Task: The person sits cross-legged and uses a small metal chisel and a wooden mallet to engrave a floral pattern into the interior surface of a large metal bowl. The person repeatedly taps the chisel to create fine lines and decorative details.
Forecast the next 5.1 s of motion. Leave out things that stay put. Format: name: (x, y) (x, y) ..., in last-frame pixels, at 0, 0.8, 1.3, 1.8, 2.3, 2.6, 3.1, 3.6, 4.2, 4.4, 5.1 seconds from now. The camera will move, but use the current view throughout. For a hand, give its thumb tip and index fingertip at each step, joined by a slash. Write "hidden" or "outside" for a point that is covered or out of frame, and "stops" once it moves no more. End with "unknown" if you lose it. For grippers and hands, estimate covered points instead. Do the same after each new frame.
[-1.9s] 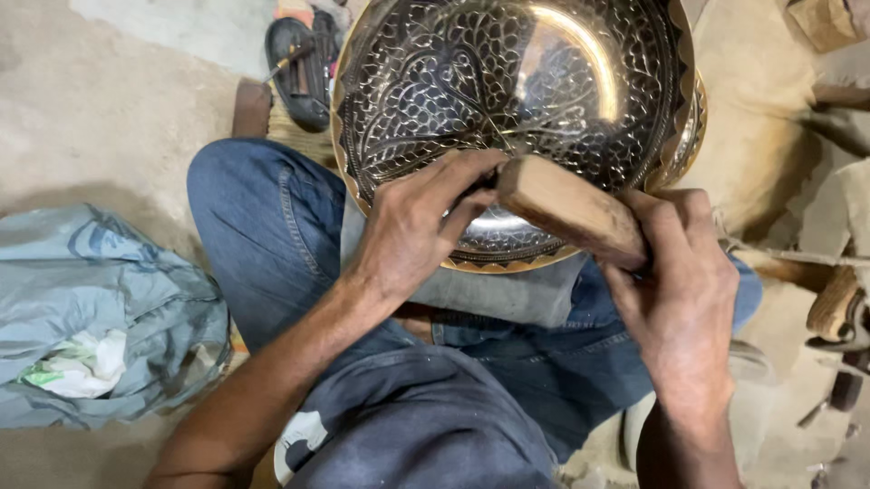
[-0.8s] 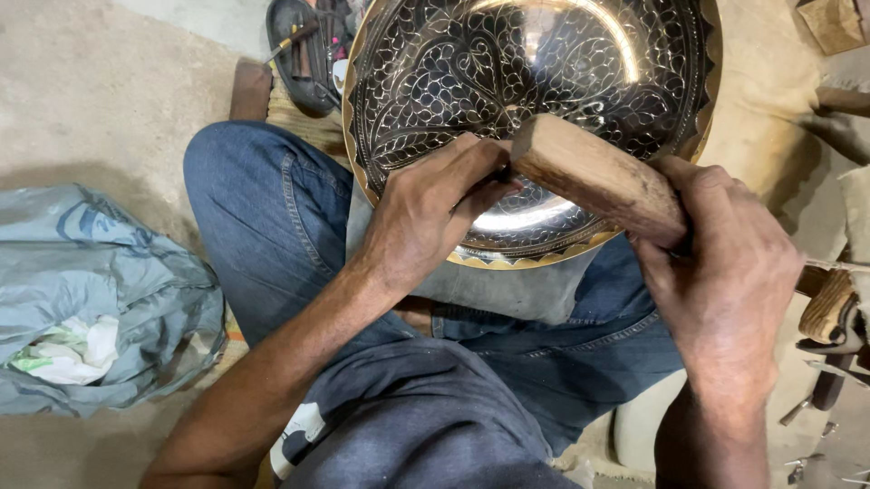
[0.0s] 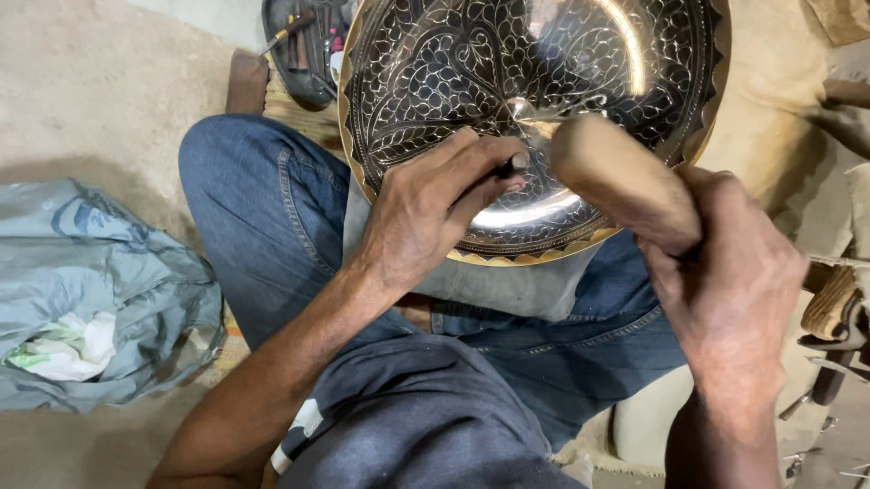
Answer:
wooden mallet: (627, 183) (590, 195) (585, 195) (593, 196) (628, 189) (632, 178) (587, 189) (605, 188) (655, 171) (650, 166) (662, 166)
small metal chisel: (510, 164) (492, 175) (486, 176) (490, 175) (508, 165) (510, 165) (489, 174) (503, 167) stops
right hand: (648, 221)/(686, 187) (655, 231)/(678, 202) (639, 237)/(678, 199) (642, 234)/(677, 193) (653, 228)/(690, 191) (652, 222)/(685, 190) (641, 223)/(673, 192) (648, 229)/(682, 189) (645, 228)/(681, 203) stops

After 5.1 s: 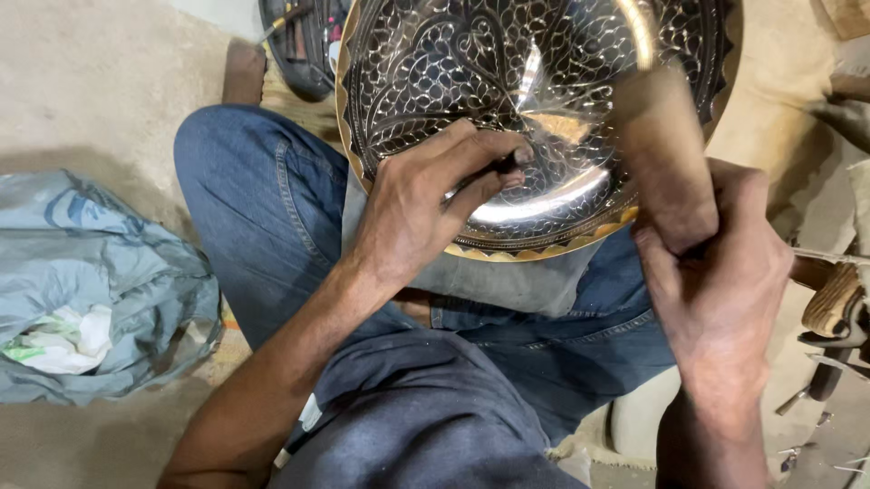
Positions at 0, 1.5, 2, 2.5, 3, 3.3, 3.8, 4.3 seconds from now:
wooden mallet: (666, 160) (596, 175) (586, 182) (662, 163) (685, 143) (593, 175) (588, 182) (637, 181)
small metal chisel: (511, 160) (500, 157) (487, 166) (512, 154) (510, 155) (497, 161) (489, 166) (512, 160)
right hand: (648, 218)/(700, 177) (646, 223)/(687, 202) (645, 211)/(676, 194) (639, 217)/(688, 185) (647, 218)/(723, 149) (648, 225)/(678, 194) (644, 234)/(679, 207) (642, 219)/(682, 181)

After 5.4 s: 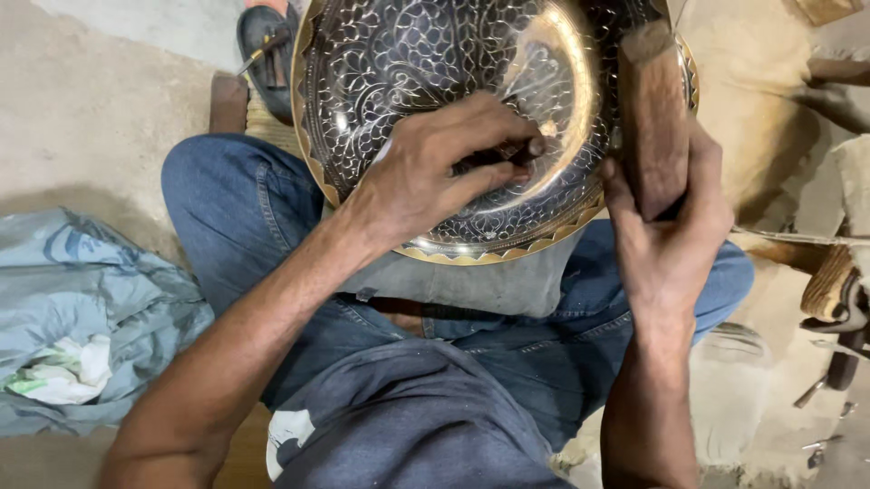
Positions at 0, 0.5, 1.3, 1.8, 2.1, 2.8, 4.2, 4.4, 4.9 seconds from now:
wooden mallet: (654, 122) (618, 194) (759, 183) (642, 192) (754, 177) (641, 191) (665, 176) (653, 173) (613, 184)
small metal chisel: (525, 148) (527, 164) (521, 165) (521, 161) (526, 160) (530, 157) stops
left hand: (517, 173)/(529, 138) (515, 189)/(537, 154) (513, 189)/(530, 151) (513, 185)/(531, 149) (516, 183)/(535, 148) (519, 186)/(542, 142) stops
right hand: (619, 175)/(676, 132) (620, 230)/(660, 180) (670, 207)/(748, 173) (643, 212)/(680, 187) (642, 222)/(701, 178) (639, 216)/(679, 190) (649, 215)/(687, 190) (646, 213)/(688, 182) (653, 222)/(671, 182)

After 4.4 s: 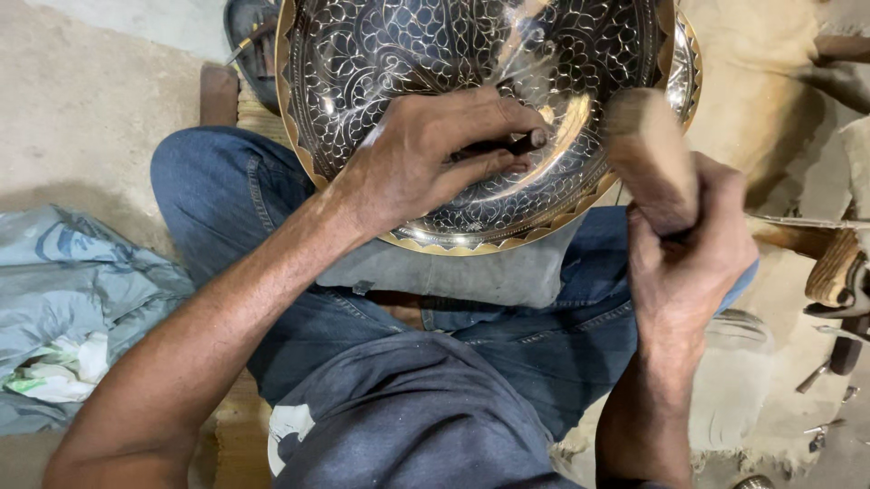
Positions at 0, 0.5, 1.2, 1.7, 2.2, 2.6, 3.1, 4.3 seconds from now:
wooden mallet: (652, 159) (612, 171) (678, 155) (692, 156) (668, 153) (715, 152) (742, 137) (696, 141)
right hand: (646, 199)/(688, 167) (653, 209)/(671, 168) (666, 203)/(703, 167) (647, 218)/(669, 179) (662, 206)/(721, 161) (645, 196)/(694, 175) (661, 182)/(729, 146) (670, 200)/(706, 170)

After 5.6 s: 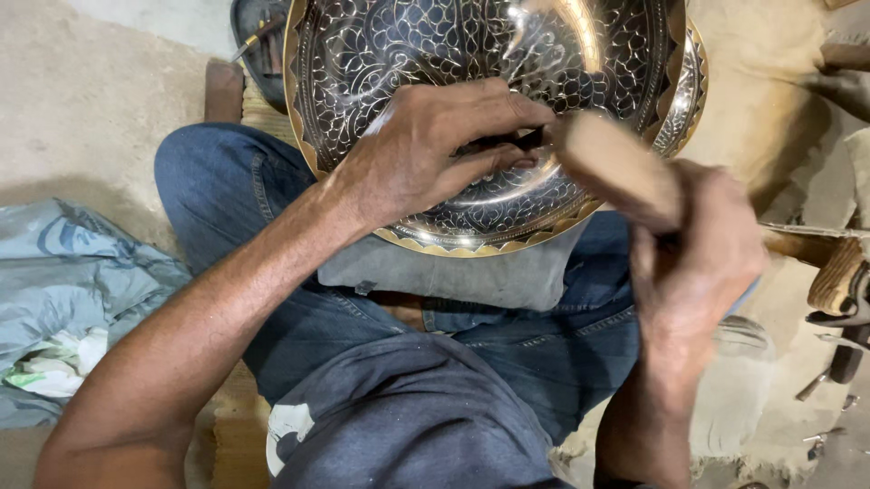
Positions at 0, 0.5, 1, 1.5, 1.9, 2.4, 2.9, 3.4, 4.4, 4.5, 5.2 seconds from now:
wooden mallet: (621, 171) (616, 179) (620, 171) (615, 178) (693, 174) (605, 175) (633, 181) (637, 166) (642, 165) (635, 176) (619, 172)
left hand: (525, 167)/(549, 124) (523, 169)/(550, 125) (524, 168)/(549, 125) (514, 170)/(546, 128) (520, 172)/(552, 128) (524, 177)/(552, 131) (520, 178)/(563, 141) (514, 151)/(539, 106) (515, 160)/(543, 114) stops
right hand: (644, 207)/(669, 173) (654, 215)/(671, 185) (640, 204)/(682, 180) (635, 219)/(664, 186) (645, 206)/(669, 182) (623, 224)/(651, 186) (629, 227)/(664, 194) (627, 216)/(667, 183) (639, 207)/(667, 182) (645, 211)/(681, 183) (643, 207)/(680, 178)

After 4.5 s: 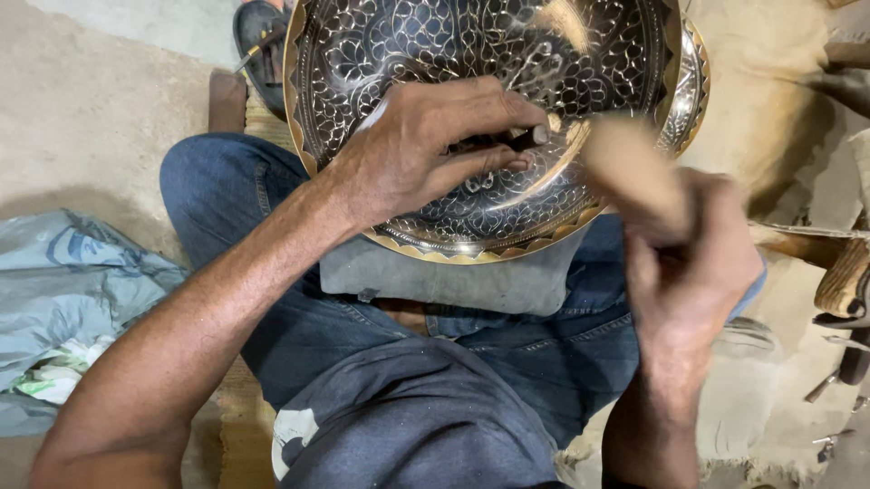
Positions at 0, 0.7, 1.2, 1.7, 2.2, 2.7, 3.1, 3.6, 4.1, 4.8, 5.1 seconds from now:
wooden mallet: (638, 179) (621, 175) (727, 175) (713, 165) (605, 176) (659, 184) (662, 186) (613, 173) (638, 167) (785, 196) (753, 144)
small metal chisel: (529, 139) (533, 136) (537, 136) (540, 137) (532, 141) (547, 141) (547, 142) (543, 143) (528, 120) stops
left hand: (516, 167)/(539, 122) (519, 165)/(545, 123) (520, 166)/(551, 120) (518, 164)/(558, 121) (521, 169)/(560, 121) (517, 172)/(564, 127) (522, 170)/(568, 127) (527, 169)/(563, 121) (514, 149)/(536, 104) (522, 154)/(539, 106) (522, 154)/(539, 106)
right hand: (647, 214)/(683, 186) (646, 210)/(683, 180) (662, 199)/(780, 153) (640, 205)/(684, 177) (625, 221)/(650, 180) (632, 229)/(675, 194) (628, 226)/(685, 188) (620, 228)/(649, 198) (629, 215)/(668, 187) (685, 190)/(739, 177) (667, 194)/(768, 155)

